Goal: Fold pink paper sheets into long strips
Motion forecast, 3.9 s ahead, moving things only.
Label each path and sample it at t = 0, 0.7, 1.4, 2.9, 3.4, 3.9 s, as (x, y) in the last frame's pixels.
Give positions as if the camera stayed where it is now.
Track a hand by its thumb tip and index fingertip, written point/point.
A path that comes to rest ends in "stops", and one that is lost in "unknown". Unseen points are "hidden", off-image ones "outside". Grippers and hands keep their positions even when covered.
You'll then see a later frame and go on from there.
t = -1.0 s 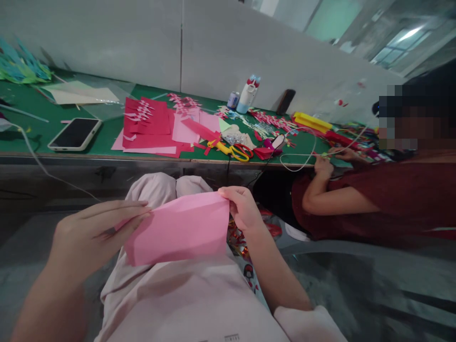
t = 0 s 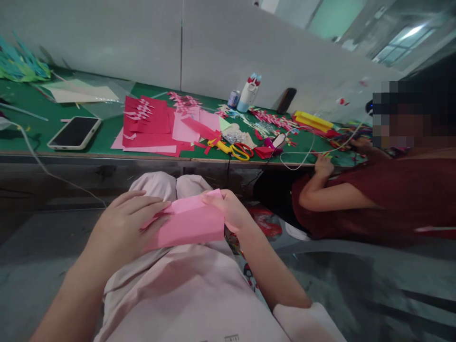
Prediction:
pink paper sheet with a creased edge: (184, 221) (186, 224) (172, 219) (157, 199) (156, 199) (160, 210)
left hand: (167, 215)/(171, 207) (168, 219)/(172, 204) (170, 192)/(165, 201) (165, 209)/(165, 213) (163, 218)/(169, 221) (154, 215)/(157, 219)
right hand: (198, 200)/(198, 203) (198, 201)/(200, 206) (189, 186)/(197, 174) (188, 205)/(180, 203) (171, 217)/(169, 205) (174, 213)/(168, 208)

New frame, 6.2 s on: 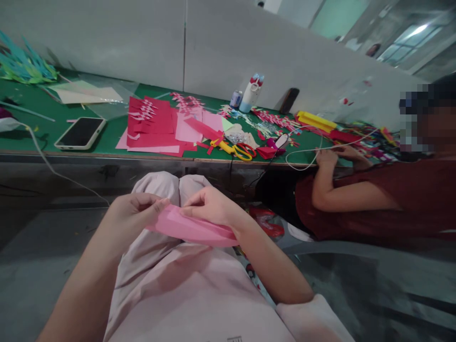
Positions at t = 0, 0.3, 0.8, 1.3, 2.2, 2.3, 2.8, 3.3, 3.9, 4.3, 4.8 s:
pink paper sheet with a creased edge: (190, 228) (188, 227) (188, 232) (184, 223) (171, 220) (170, 220) (179, 220) (184, 223) (183, 218) (184, 229) (192, 230)
right hand: (179, 215)/(180, 220) (181, 215)/(190, 225) (189, 213)/(189, 219) (198, 217)/(199, 220) (223, 209)/(223, 213) (224, 207)/(224, 212) (227, 186)/(221, 183) (184, 211)/(181, 201) (183, 211)/(181, 198) (185, 206)/(180, 198) (196, 204)/(188, 199)

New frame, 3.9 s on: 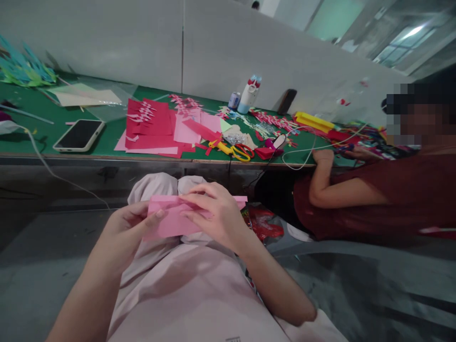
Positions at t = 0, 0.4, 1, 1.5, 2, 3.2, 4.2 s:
pink paper sheet with a creased edge: (181, 219) (182, 230) (190, 231) (188, 227) (187, 225) (182, 226) (177, 222)
left hand: (168, 215)/(168, 204) (163, 213)/(165, 209) (160, 207)/(164, 210) (152, 204)/(157, 201) unknown
right hand: (181, 212)/(179, 198) (182, 207)/(178, 198) (194, 204)/(186, 199) (203, 208)/(193, 199) (196, 203)/(185, 199) (194, 212)/(194, 211) (194, 197)/(195, 198)

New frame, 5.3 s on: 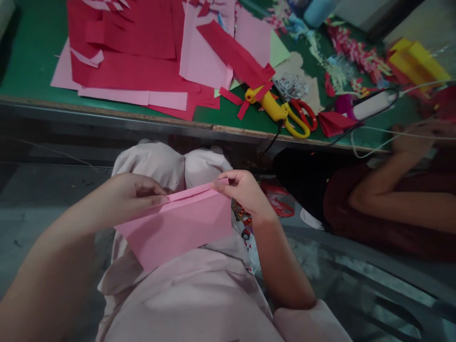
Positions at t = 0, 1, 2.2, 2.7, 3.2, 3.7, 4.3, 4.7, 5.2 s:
pink paper sheet with a creased edge: (178, 225) (153, 249) (130, 292) (147, 278) (151, 282) (150, 282) (179, 248) (180, 272) (166, 285)
left hand: (165, 200)/(163, 203) (169, 212)/(144, 221) (168, 246)/(144, 261) unknown
right hand: (209, 187)/(211, 189) (200, 185)/(205, 185) (196, 216)/(201, 213) (208, 215)/(202, 204) (207, 229)/(196, 212) (209, 220)/(201, 207) (224, 199)/(218, 191) (202, 219)/(203, 214) (183, 218)/(182, 203)

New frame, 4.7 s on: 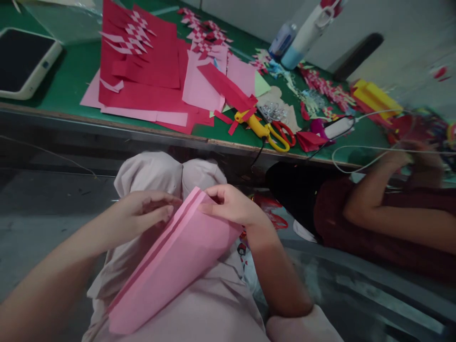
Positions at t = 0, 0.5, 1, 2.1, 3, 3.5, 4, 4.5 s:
pink paper sheet with a creased edge: (175, 261) (163, 267) (192, 245) (151, 279) (153, 287) stops
left hand: (174, 207)/(184, 201) (180, 191)/(188, 189) (181, 178)/(173, 181) (174, 183)/(173, 193) (175, 190)/(169, 199) (174, 190)/(173, 193) (170, 193)/(168, 203) (171, 196)/(169, 200)
right hand: (196, 213)/(198, 212) (181, 210)/(180, 200) (183, 180)/(184, 201) (175, 185)/(174, 183) (174, 193)/(173, 188) (176, 193)/(176, 189) stops

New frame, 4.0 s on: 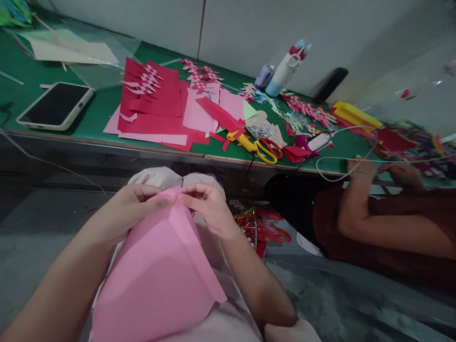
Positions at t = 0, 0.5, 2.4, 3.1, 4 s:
right hand: (176, 198)/(178, 195) (177, 197)/(179, 195) (177, 203)/(181, 201) (180, 206)/(182, 204) (181, 209)/(185, 208)

